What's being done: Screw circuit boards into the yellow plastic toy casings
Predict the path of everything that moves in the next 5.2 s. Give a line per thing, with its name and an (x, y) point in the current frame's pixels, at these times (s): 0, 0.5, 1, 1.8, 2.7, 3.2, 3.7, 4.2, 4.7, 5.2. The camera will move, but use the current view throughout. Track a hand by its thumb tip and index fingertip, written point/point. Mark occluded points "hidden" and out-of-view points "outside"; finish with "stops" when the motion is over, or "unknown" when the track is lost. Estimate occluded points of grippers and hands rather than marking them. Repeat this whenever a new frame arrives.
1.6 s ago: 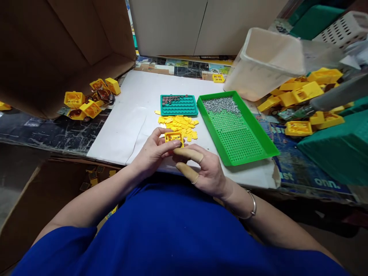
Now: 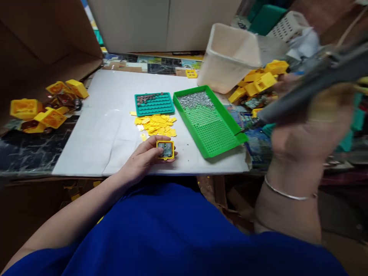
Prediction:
yellow plastic toy casing: (165, 150) (183, 146) (184, 147) (183, 147) (183, 148) (183, 149) (145, 147) (134, 147) (131, 150) (134, 146)
small circuit board: (165, 150) (184, 147) (184, 147) (183, 147) (183, 147) (184, 149) hidden hidden hidden hidden
gray electric screwdriver: (316, 81) (294, 47) (280, 51) (286, 51) (279, 74) (278, 66) (258, 64) stops
left hand: (168, 148)/(170, 141) (186, 145)/(187, 139) (187, 145)/(187, 140) (185, 146)/(186, 140) (184, 147)/(187, 140) (185, 147)/(187, 140) (149, 142)/(150, 142) (130, 142)/(138, 138) (129, 141)/(134, 139) (140, 155)/(134, 136)
right hand: (325, 77)/(318, 74) (250, 72)/(238, 85) (230, 75)/(217, 87) (231, 79)/(224, 90) (219, 96)/(207, 112) (221, 94)/(212, 104) (166, 113)/(164, 106) (142, 104)/(141, 107) (140, 105)/(141, 108) (133, 110)/(132, 112)

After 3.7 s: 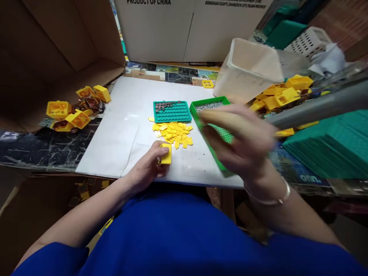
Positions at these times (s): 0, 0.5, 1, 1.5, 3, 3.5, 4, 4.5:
yellow plastic toy casing: (166, 153) (153, 153) (151, 155) (154, 151) (161, 150) (162, 151) (162, 154) (165, 156)
button cell batteries: hidden hidden hidden (154, 115) (166, 142) (168, 141) (171, 144) (178, 144)
left hand: (171, 150)/(169, 149) (151, 147)/(157, 144) (150, 147)/(153, 144) (160, 161)/(153, 141) (172, 159)/(158, 136) (171, 158)/(162, 140) (172, 161)/(163, 144) (174, 162)/(168, 147)
right hand: (194, 124)/(192, 117) (160, 110)/(157, 113) (158, 111)/(158, 114) (153, 116)/(153, 118) (166, 141)/(165, 141) (169, 141)/(168, 140) (169, 147)/(169, 145) (175, 148)/(174, 146)

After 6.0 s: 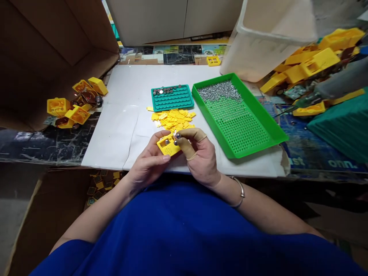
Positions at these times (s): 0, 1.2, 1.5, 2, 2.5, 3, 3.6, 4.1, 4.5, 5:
yellow plastic toy casing: (168, 146) (166, 150) (166, 149) (165, 148) (151, 154) (148, 151) (161, 154) (176, 146) (182, 154) (188, 153)
button cell batteries: (176, 139) (169, 144) (168, 145) (162, 148) (156, 151) (152, 146) (167, 149) hidden hidden hidden
yellow battery cover: hidden hidden hidden hidden hidden hidden hidden (177, 142) (182, 151) (189, 149)
left hand: (174, 157)/(170, 133) (165, 146)/(167, 138) (167, 149)/(167, 137) (172, 158)/(170, 140) (153, 150)/(157, 145) (149, 146)/(152, 141) (165, 148)/(168, 144) (184, 152)/(182, 139) (185, 163)/(188, 149) (192, 160)/(197, 148)
right hand: (177, 139)/(177, 136) (172, 146)/(169, 146) (172, 148)/(169, 149) (169, 149)/(171, 152) (167, 126)/(164, 127) (165, 114)/(150, 111) (172, 156)/(171, 159) (180, 148)/(183, 145) (182, 152)/(181, 144) (184, 150)/(188, 143)

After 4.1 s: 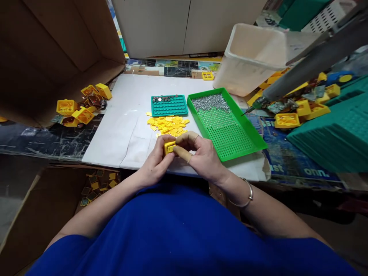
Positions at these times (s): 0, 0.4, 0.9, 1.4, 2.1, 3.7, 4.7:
yellow plastic toy casing: (170, 148) (174, 155) (180, 155) (191, 154) (196, 147) (194, 147) hidden
gray electric screwdriver: (313, 65) (313, 65) (313, 65) (314, 60) (314, 55) (325, 78) hidden
yellow battery cover: (171, 144) (175, 152) (181, 152) (193, 149) (196, 143) (194, 141) hidden
left hand: (176, 154)/(175, 142) (177, 163)/(180, 151) (183, 161)/(187, 151) (201, 150)/(196, 148) (208, 145)/(201, 145) (200, 144)/(199, 140) (104, 137)/(108, 144)

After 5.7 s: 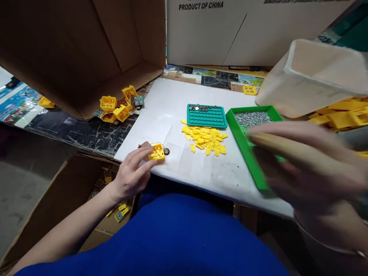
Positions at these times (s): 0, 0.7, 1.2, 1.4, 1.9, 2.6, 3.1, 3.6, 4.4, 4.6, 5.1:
yellow plastic toy casing: (156, 152) (159, 152) (167, 158) (169, 165) (197, 159) (200, 160) (200, 176) (206, 159) (207, 158) (207, 161) (209, 156)
small circuit board with wired speaker: (146, 146) (155, 144) (176, 146) (174, 149) (205, 161) (205, 146) (205, 156) (221, 170) (210, 169) (208, 163) (208, 156)
left hand: (146, 166)/(158, 162) (158, 159)/(155, 153) (173, 170)/(170, 158) (166, 168)/(177, 155) (200, 170)/(196, 152) (215, 172)/(207, 155) (200, 179)/(212, 166) (215, 169)/(210, 152) (214, 162)/(214, 154) (210, 161)/(214, 153) (213, 162)/(218, 149)

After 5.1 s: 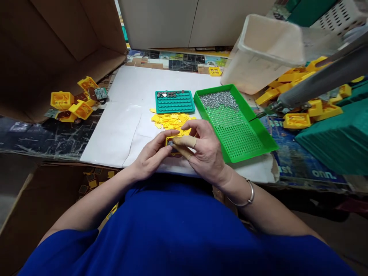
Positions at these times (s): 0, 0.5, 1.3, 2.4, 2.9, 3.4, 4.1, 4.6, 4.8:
gray electric screwdriver: (325, 81) (355, 58) outside (349, 68) (343, 62) outside stops
yellow plastic toy casing: (173, 143) (182, 146) (204, 148) (203, 149) (204, 149) (172, 145) (158, 149) (156, 145) (161, 142)
small circuit board with wired speaker: (171, 143) (182, 146) (204, 148) (203, 149) (204, 149) hidden hidden hidden hidden
button cell batteries: hidden hidden hidden hidden hidden hidden hidden (163, 93) (159, 124)
left hand: (176, 148)/(180, 134) (182, 145)/(186, 137) (209, 146)/(207, 141) (204, 147)/(207, 140) (206, 148)/(207, 141) (180, 144)/(175, 139) (158, 143)/(160, 139) (159, 154)/(155, 134) (167, 151)/(158, 131)

